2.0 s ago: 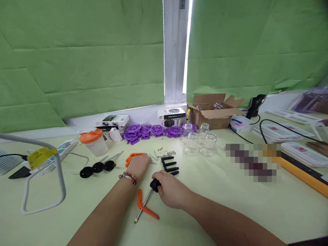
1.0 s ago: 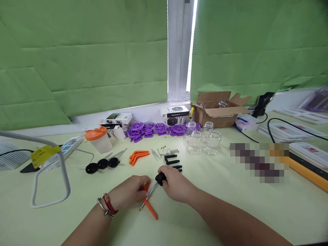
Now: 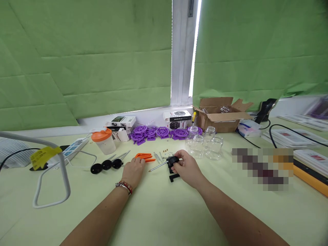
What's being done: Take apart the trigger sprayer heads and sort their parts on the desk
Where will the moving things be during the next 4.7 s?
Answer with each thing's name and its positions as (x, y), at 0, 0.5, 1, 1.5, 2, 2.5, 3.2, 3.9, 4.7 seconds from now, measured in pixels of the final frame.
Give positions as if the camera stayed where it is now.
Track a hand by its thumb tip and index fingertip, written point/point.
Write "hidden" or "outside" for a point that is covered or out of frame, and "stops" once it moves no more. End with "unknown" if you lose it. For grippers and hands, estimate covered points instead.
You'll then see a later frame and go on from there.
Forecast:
black sprayer head with metal tube: (171, 161) (169, 162) (167, 166) (165, 166) (161, 170) (160, 170) (144, 178) (120, 169) (120, 170)
small brass nozzle tip: (150, 172) (142, 167) hidden hidden hidden hidden hidden hidden (143, 181)
left hand: (140, 165)/(142, 166) (144, 168)/(145, 167) (139, 167)/(138, 182) (142, 166)/(141, 175) (139, 165)/(135, 179) (139, 164)/(136, 177) (112, 158)/(116, 167) (111, 160)/(113, 162) (149, 179)/(149, 183)
right hand: (176, 165)/(175, 158) (171, 164)/(175, 159) (167, 169)/(166, 162) (166, 169)/(166, 163) (164, 175)/(161, 167) (163, 175)/(161, 168) (150, 180)/(143, 175) (126, 176)/(122, 175) (144, 182)/(149, 183)

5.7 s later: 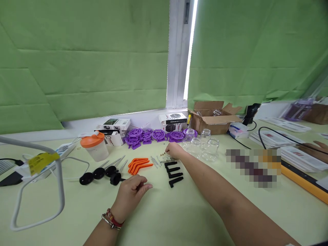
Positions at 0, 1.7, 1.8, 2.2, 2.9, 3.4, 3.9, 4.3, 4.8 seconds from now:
left hand: (150, 185)/(147, 186) (131, 177)/(140, 163) unknown
right hand: (171, 154)/(169, 155) (202, 155)/(194, 158) (204, 155)/(195, 156) (192, 162)/(187, 163) (195, 208)/(184, 167) (202, 211)/(184, 167) (201, 209)/(184, 168) (198, 207)/(184, 168) (197, 205)/(185, 168)

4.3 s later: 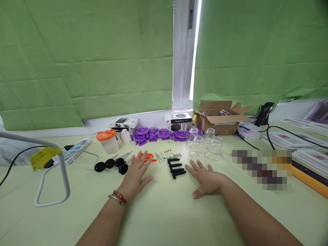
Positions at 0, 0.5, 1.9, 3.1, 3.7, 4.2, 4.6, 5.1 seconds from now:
black sprayer head with metal tube: (124, 168) (124, 168) (124, 168) (126, 166) (137, 161) (134, 161) (133, 162) (143, 163)
left hand: (151, 176)/(152, 158) (127, 158)/(117, 149) (120, 159)/(111, 149) (126, 165)/(122, 172) (136, 161)/(136, 160) (133, 163)/(135, 158) (133, 161)/(135, 160) (147, 160)/(147, 157)

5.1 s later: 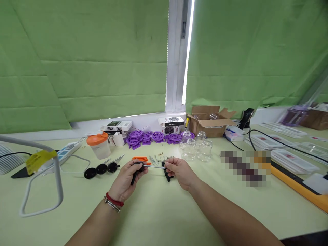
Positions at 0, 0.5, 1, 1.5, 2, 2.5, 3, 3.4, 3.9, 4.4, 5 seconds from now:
black sprayer head with metal tube: (139, 167) (146, 166) stops
small brass nozzle tip: (165, 168) (171, 161) (170, 162) (171, 163) (170, 163) (170, 164) (170, 164) hidden hidden hidden (170, 163)
left hand: (142, 164)/(142, 161) (151, 165)/(151, 163) (151, 166)/(151, 163) (151, 167)/(151, 164) (152, 166)/(151, 165) (152, 167)/(152, 165) (152, 167)/(151, 165) (152, 167)/(152, 165) (153, 168)/(152, 165) (153, 168)/(153, 166) (151, 166)/(151, 164)
right hand: (165, 163)/(166, 165) (171, 162)/(172, 163) (172, 162)/(172, 163) (171, 163)/(172, 163) (171, 163)/(171, 163) (170, 163)/(171, 164) (170, 163)/(172, 167) (171, 163)/(174, 170) (171, 161)/(173, 171) (170, 160)/(175, 170) (170, 164)/(170, 162)

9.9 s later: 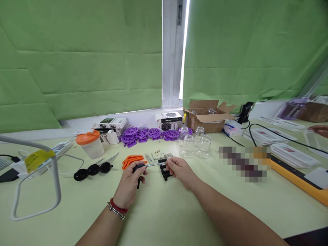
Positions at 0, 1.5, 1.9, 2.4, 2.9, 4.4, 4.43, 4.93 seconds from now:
black sprayer head with metal tube: (139, 168) (140, 169) (140, 169) (139, 168) (128, 181) (113, 180) stops
left hand: (146, 166)/(146, 165) (147, 168)/(147, 165) (147, 168)/(147, 165) (145, 168)/(146, 165) (134, 188)/(134, 182) (117, 166)/(110, 174) (115, 165)/(110, 174) (105, 168)/(105, 162)
right hand: (166, 160)/(167, 166) (166, 163)/(168, 170) (166, 163)/(168, 171) (166, 164)/(167, 171) (154, 179)/(155, 182) (155, 178)/(157, 183) (155, 178)/(157, 182) (158, 173)/(159, 178)

